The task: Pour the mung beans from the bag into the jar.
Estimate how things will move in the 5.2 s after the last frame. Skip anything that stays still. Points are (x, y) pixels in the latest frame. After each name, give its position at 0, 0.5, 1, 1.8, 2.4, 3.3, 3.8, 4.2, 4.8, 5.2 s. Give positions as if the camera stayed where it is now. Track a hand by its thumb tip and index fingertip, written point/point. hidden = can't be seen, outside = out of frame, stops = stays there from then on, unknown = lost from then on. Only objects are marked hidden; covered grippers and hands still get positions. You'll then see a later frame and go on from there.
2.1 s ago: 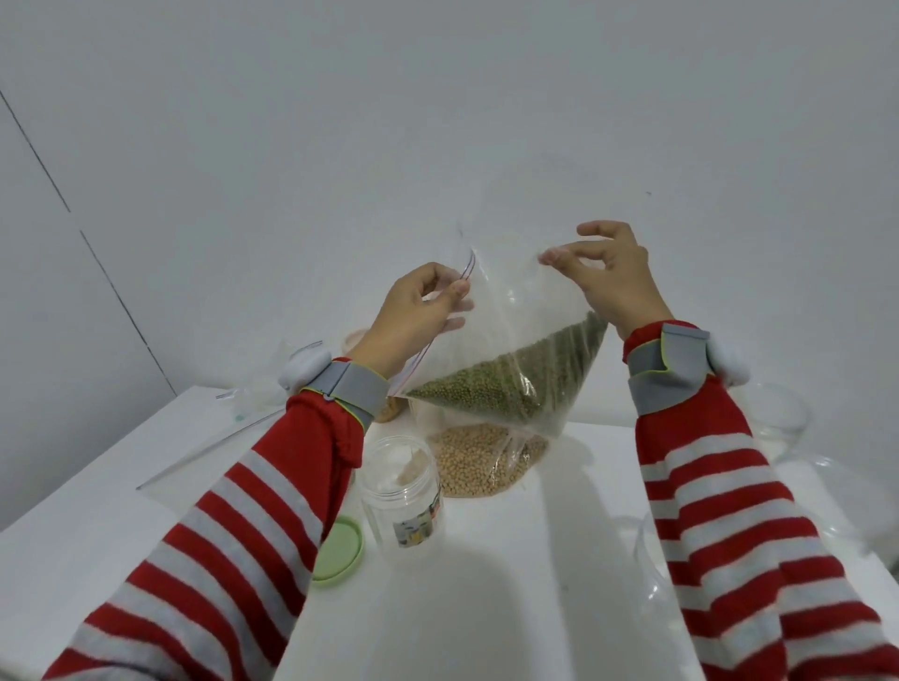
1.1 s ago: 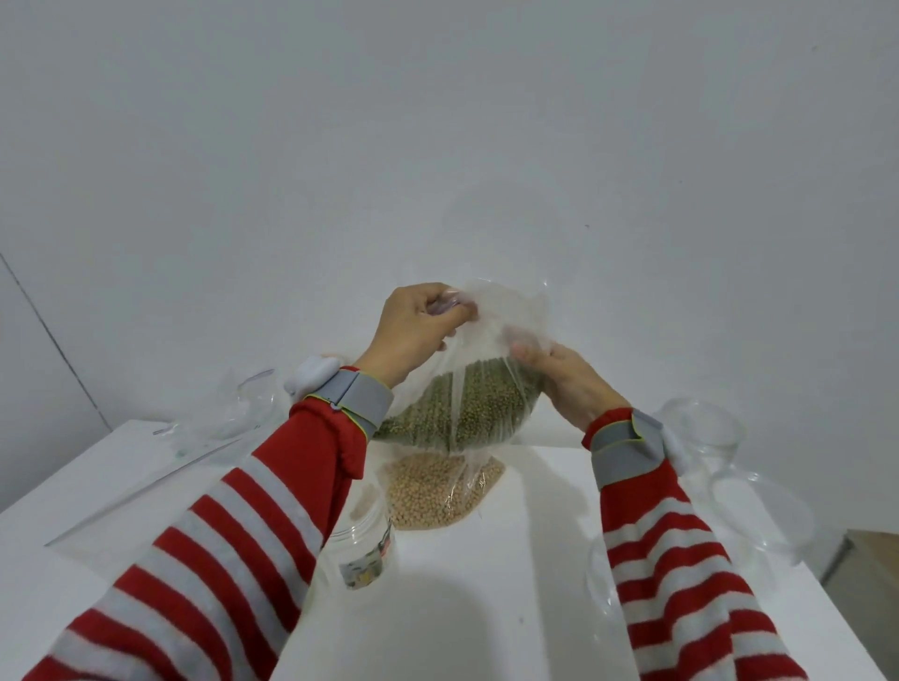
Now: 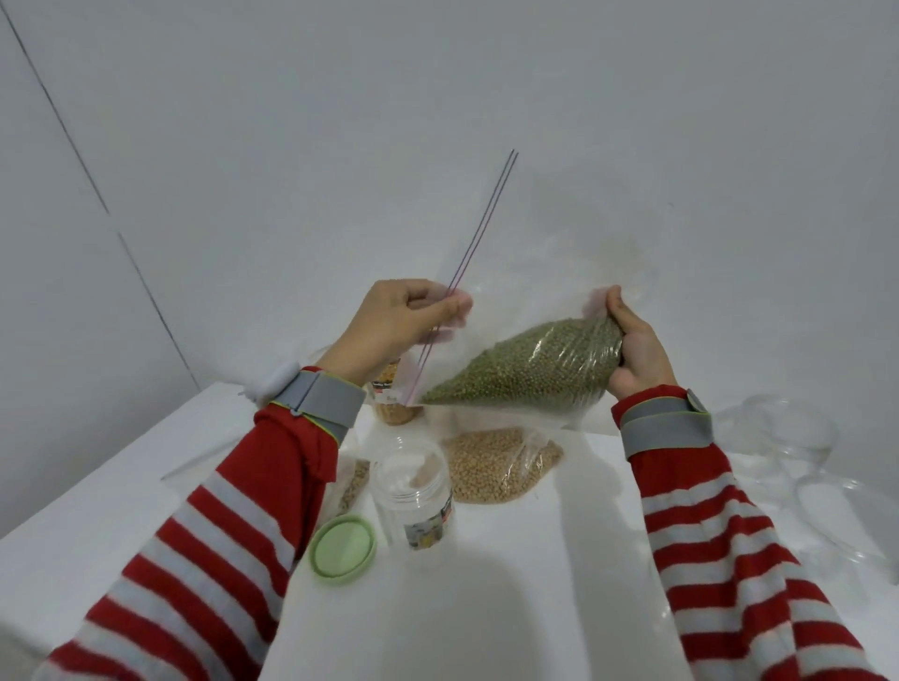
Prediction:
clear zip bag of green mung beans: (528, 333) (507, 345) (493, 351) (480, 355) (469, 362) (470, 370) (469, 368) (457, 357) (455, 358) (450, 360)
left hand: (463, 311)/(459, 312) (428, 375)/(428, 380) (412, 397)/(413, 399) (400, 409)/(403, 408) (396, 423)/(399, 412) (390, 425)/(396, 420) (394, 425)/(399, 420) (390, 424)/(394, 416) (391, 427)/(396, 417) (389, 432)/(391, 426)
right hand: (606, 287)/(594, 294) (577, 274)/(568, 286) (557, 265)/(548, 282) (561, 238)/(546, 269) (548, 230)/(530, 255) (532, 222)/(516, 249) (541, 245)/(525, 251) (536, 212)/(520, 227) (545, 189)/(514, 199) (543, 190)/(508, 201)

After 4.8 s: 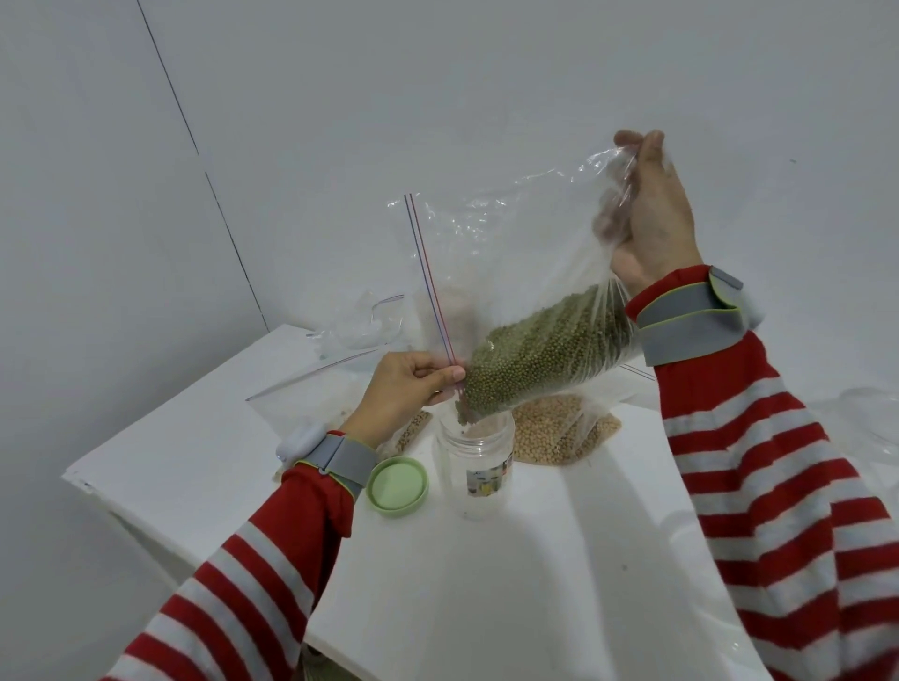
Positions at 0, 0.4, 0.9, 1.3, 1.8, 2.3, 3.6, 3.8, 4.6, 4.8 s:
clear zip bag of green mung beans: (531, 312) (526, 313) (523, 324) (524, 323) (523, 317) (528, 312) (545, 307) (545, 307) (555, 311) (553, 309)
left hand: (458, 375)/(464, 366) (457, 380)/(457, 375) (453, 389)/(453, 382) (455, 386)/(456, 380) (452, 382)/(453, 376) (453, 373)/(455, 369) (465, 370)/(465, 367) stops
right hand: (656, 132)/(618, 142) (654, 132)/(611, 144) (645, 147)/(604, 159) (647, 140)/(606, 152) (646, 132)/(605, 144) (657, 127)/(616, 140) (679, 123)/(637, 134) (680, 126)/(637, 136) (699, 159)/(656, 162) (697, 153)/(652, 155)

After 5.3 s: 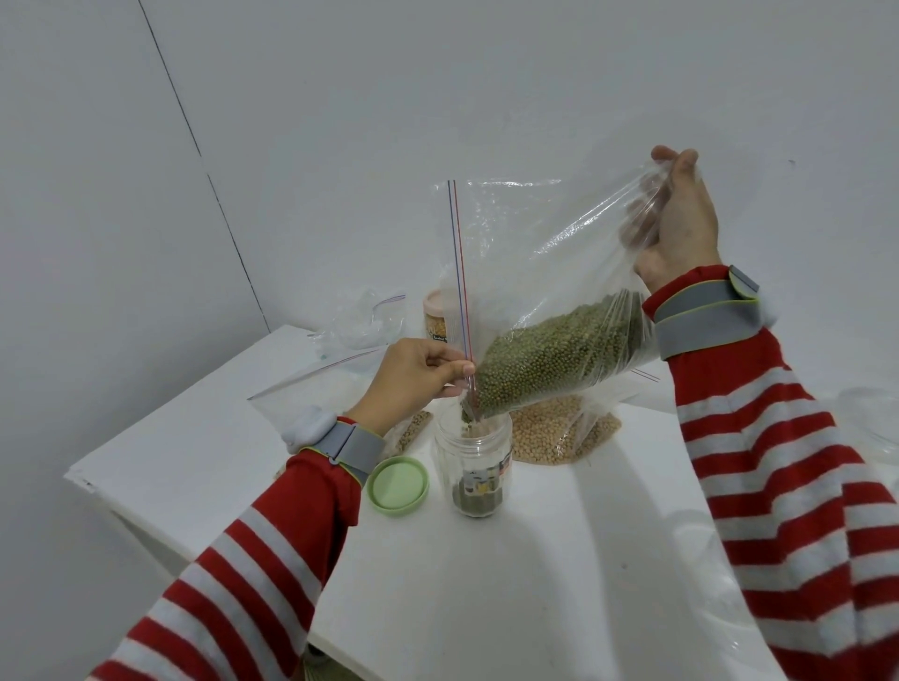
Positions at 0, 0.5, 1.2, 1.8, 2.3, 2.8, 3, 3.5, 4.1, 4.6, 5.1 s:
clear zip bag of green mung beans: (553, 312) (548, 319) (560, 338) (552, 388) (543, 403) (542, 405) (541, 404) (541, 403) (544, 405) (544, 404) (552, 404)
left hand: (467, 369)/(466, 364) (467, 368)/(466, 372) (468, 370)/(470, 373) (477, 383)/(475, 385) (477, 381)/(475, 384) (476, 411)/(467, 381) (492, 427)/(464, 411) (469, 420)/(456, 414) (478, 432)/(470, 413) (499, 374)/(492, 368) (491, 368)/(486, 370)
right hand: (695, 154)/(651, 159) (690, 161)/(649, 164) (707, 225)/(669, 219) (651, 344)/(647, 348) (490, 332)/(445, 310) (488, 349)/(486, 367) (484, 354)/(493, 364) (479, 356)/(474, 361) (484, 351)/(474, 361) (490, 350)/(482, 338) (610, 422)/(599, 414)

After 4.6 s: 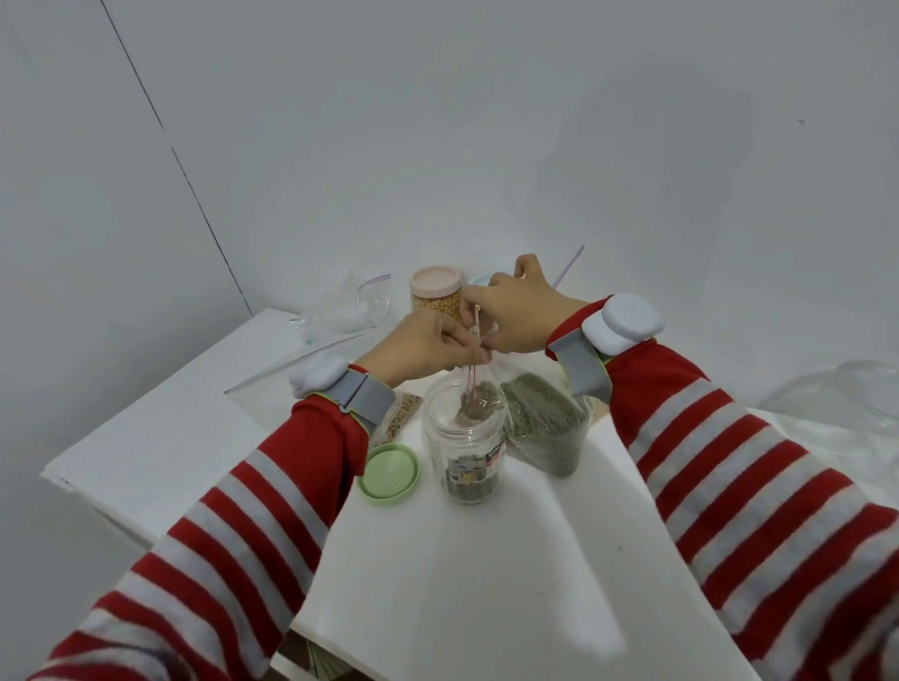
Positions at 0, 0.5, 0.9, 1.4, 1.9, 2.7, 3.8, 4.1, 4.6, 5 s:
clear zip bag of green mung beans: (537, 389) (545, 386) (541, 384) (545, 384) (561, 371) (565, 312) (554, 303) (552, 301) stops
left hand: (489, 359)/(481, 353) (480, 352)/(475, 355) (478, 342)/(476, 356) (481, 345)/(480, 358) (480, 348)/(477, 361) (467, 344)/(466, 345) (459, 357)/(464, 342) (459, 355)/(465, 341) (455, 355)/(458, 341) (453, 355)/(456, 341)
right hand: (479, 333)/(470, 321) (604, 402)/(593, 394) (597, 370)/(587, 378) (584, 362)/(577, 385) (638, 351)/(624, 355) (671, 215)/(653, 256) (671, 168)/(653, 210) (673, 164)/(653, 205) (670, 150)/(648, 191) (671, 146)/(647, 188)

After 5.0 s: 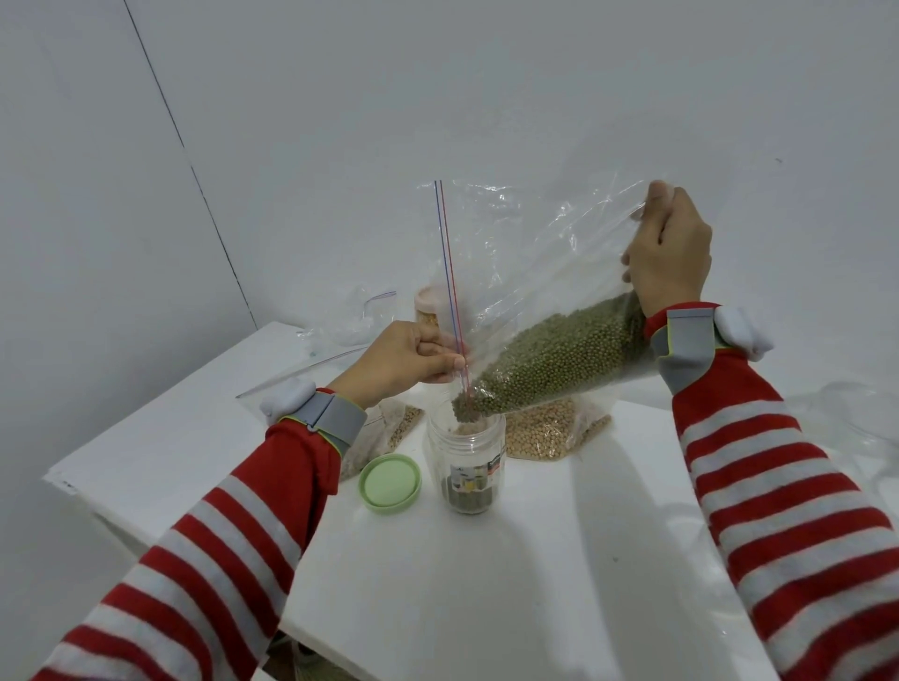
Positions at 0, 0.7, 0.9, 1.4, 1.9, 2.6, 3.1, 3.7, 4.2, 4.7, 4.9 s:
right hand: (662, 179)/(642, 215) (663, 173)/(640, 210) (665, 172)/(640, 210) (662, 169)/(638, 209) (663, 170)/(638, 205) (649, 179)/(636, 185) (647, 179)/(639, 187) (665, 178)/(640, 188) (666, 172)/(639, 183) stops

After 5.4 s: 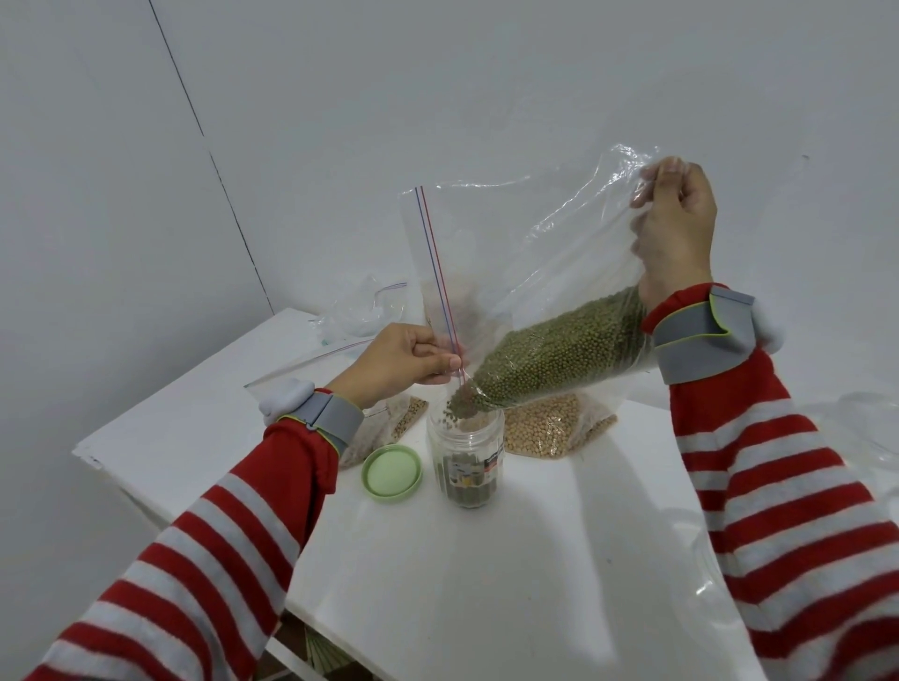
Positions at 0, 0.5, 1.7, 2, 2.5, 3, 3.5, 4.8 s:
right hand: (677, 160)/(645, 176) (676, 155)/(644, 173) (677, 154)/(644, 172) (678, 152)/(645, 170) (678, 149)/(644, 171) (677, 146)/(645, 167) (675, 145)/(643, 166) (673, 137)/(641, 158)

